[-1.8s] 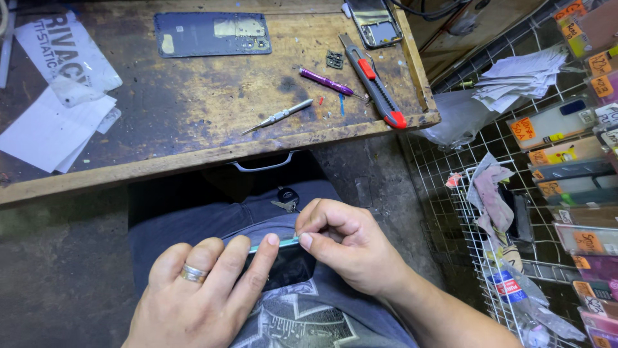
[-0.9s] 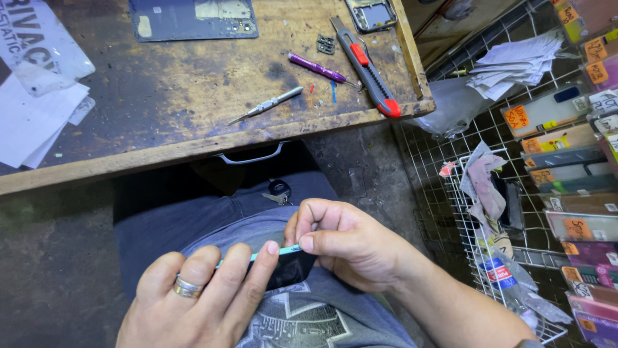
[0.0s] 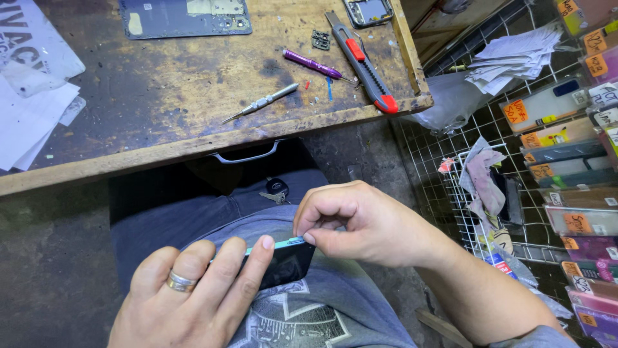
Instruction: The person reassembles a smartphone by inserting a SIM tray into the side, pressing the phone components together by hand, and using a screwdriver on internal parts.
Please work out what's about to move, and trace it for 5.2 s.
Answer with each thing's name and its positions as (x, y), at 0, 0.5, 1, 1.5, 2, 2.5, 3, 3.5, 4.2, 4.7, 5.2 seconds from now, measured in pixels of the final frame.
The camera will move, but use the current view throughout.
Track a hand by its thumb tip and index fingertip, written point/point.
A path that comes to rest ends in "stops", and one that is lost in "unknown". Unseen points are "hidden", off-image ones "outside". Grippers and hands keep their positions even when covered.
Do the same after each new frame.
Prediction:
teal smartphone without back cover: (251, 270) (248, 266) (246, 266) (247, 257) (283, 203) (283, 227) (279, 235) (278, 234) (281, 230) (333, 175) (328, 156)
small SIM tray: (297, 239) (293, 232) (291, 232) (278, 218) hidden hidden hidden hidden hidden hidden hidden
left hand: (235, 283)/(260, 237) (243, 279)/(257, 234) (246, 284)/(256, 234) (254, 286)/(244, 224) (282, 234)/(253, 177) (250, 195)/(257, 166) (257, 201)/(261, 162) (254, 202)/(260, 165) (249, 212)/(244, 164) (250, 206)/(255, 178) (249, 204)/(259, 185)
right hand: (312, 242)/(307, 239) (304, 236)/(306, 232) (300, 245)/(295, 229) (306, 244)/(290, 206) (316, 182)/(314, 161) (300, 184)/(276, 164) (282, 234)/(256, 173) (256, 261)/(255, 166) (276, 244)/(277, 160) (335, 184)/(348, 114) (332, 162)/(328, 87)

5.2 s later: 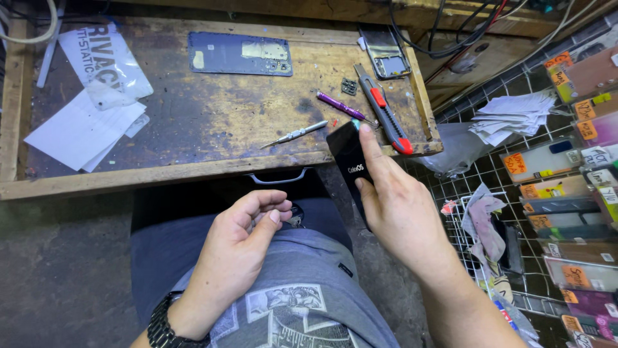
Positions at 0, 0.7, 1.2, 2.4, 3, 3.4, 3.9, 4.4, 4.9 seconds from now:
teal smartphone without back cover: (357, 176) (354, 171) (332, 223) (315, 237) (317, 237) (318, 238) (304, 241) (309, 254) (312, 253)
small SIM tray: hidden hidden (295, 181) (273, 208) (276, 211) hidden hidden hidden hidden
left hand: (279, 212)/(288, 198) (279, 212)/(288, 197) (282, 195)/(291, 186) (278, 208)/(271, 223) (277, 213)/(275, 225) (277, 210)/(276, 226) (295, 225)/(287, 209) (292, 220)/(296, 179) (298, 207)/(302, 174)
right hand: (358, 182)/(366, 120) (361, 184)/(365, 125) (339, 216)/(340, 163) (323, 242)/(335, 178) (326, 243)/(336, 178) (325, 245)/(334, 178) (311, 237)/(312, 178) (308, 271)/(287, 186) (308, 265)/(285, 188)

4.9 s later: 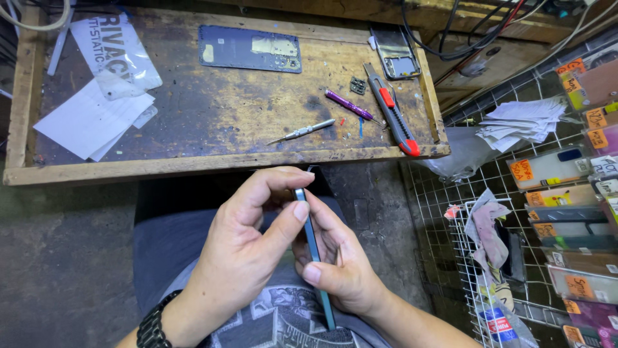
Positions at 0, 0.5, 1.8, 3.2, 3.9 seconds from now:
teal smartphone without back cover: (315, 256) (308, 250) (306, 243) (307, 247) (311, 251)
left hand: (304, 209)/(309, 176) (321, 242)/(309, 162) (336, 244)/(313, 172) (331, 248)/(310, 174) (323, 252)/(323, 165)
right hand: (311, 268)/(290, 189) (325, 266)/(290, 196) (337, 222)/(342, 220) (336, 228)/(342, 212) (344, 221)/(343, 202)

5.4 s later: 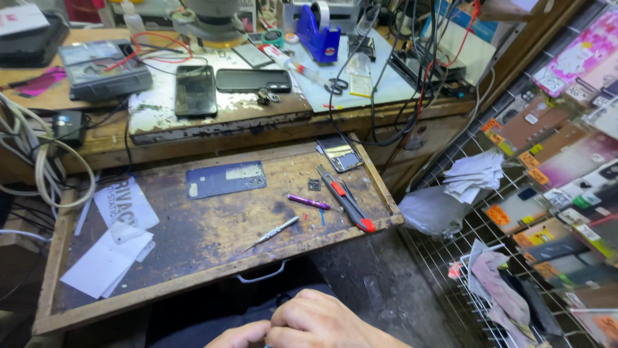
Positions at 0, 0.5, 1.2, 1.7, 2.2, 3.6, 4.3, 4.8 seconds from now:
small SIM tray: hidden hidden outside (269, 336) (276, 322) (274, 300) (263, 303) (260, 301)
left hand: (293, 345)/(308, 315) (290, 337)/(305, 314) outside outside outside (274, 335)/(225, 290) (267, 335)/(215, 296) (267, 335)/(212, 299)
right hand: outside/(273, 338) outside/(265, 338) outside (281, 339)/(272, 334) (281, 321)/(276, 318) (278, 308)/(283, 292) (266, 315)/(269, 304) (264, 313)/(267, 304)

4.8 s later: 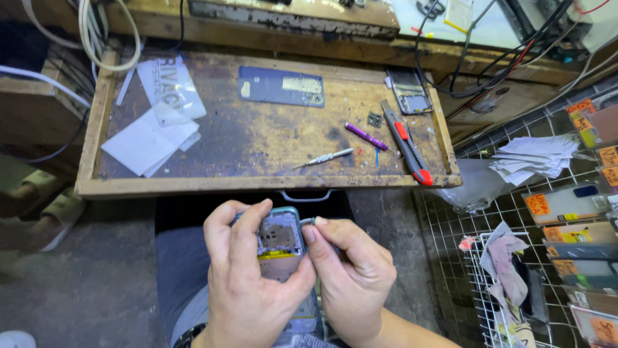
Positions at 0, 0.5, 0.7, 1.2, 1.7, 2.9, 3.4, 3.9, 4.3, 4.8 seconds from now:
teal smartphone without back cover: (282, 273) (285, 274) (284, 277) (286, 275) (286, 279) (284, 285) (287, 285) (288, 285) (289, 287) (281, 284)
small SIM tray: (308, 222) (314, 228) (315, 232) (314, 231) (314, 235) (313, 244) hidden hidden hidden (330, 246)
left hand: (307, 258)/(263, 206) (308, 260)/(268, 204) (311, 262)/(269, 205) (311, 264)/(272, 207) (311, 269)/(271, 207) (311, 279)/(274, 213) (313, 278)/(279, 213) (313, 279)/(281, 214) (313, 279)/(279, 214) (299, 281)/(277, 208)
right hand: (310, 236)/(316, 229) (319, 245)/(325, 227) (319, 247)/(327, 217) (320, 245)/(321, 224) (315, 246)/(323, 227) (317, 263)/(320, 235) (343, 290)/(324, 235) (337, 283)/(320, 242) (327, 269)/(318, 236) (336, 260)/(335, 234)

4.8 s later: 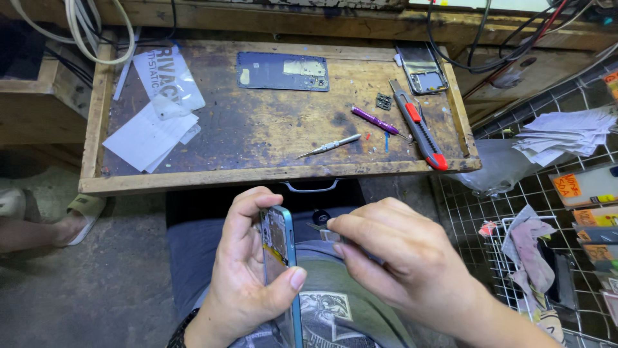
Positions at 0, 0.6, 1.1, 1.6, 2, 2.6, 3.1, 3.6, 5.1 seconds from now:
teal smartphone without back cover: (281, 276) (256, 261) (261, 206) (316, 259) (389, 258) (399, 232) (426, 244) (426, 302) (315, 82)
small SIM tray: (330, 236) (360, 186) (371, 145) (427, 157) (423, 239) hidden hidden hidden hidden
left hand: (299, 272)/(276, 195) (264, 234)/(254, 177) (271, 219)/(286, 171) (317, 277)/(339, 244) (407, 268)/(413, 242) (410, 223)/(398, 202) (374, 217)/(361, 201) (326, 238)/(320, 228) (196, 141)/(198, 90)
right hand: (338, 250)/(336, 223) (358, 188)/(361, 176) (370, 144)/(374, 141) (426, 156)/(429, 151) (425, 243)/(425, 240) (410, 244)/(403, 233) (429, 256)/(425, 249) (424, 305)/(424, 294) (323, 91)/(324, 77)

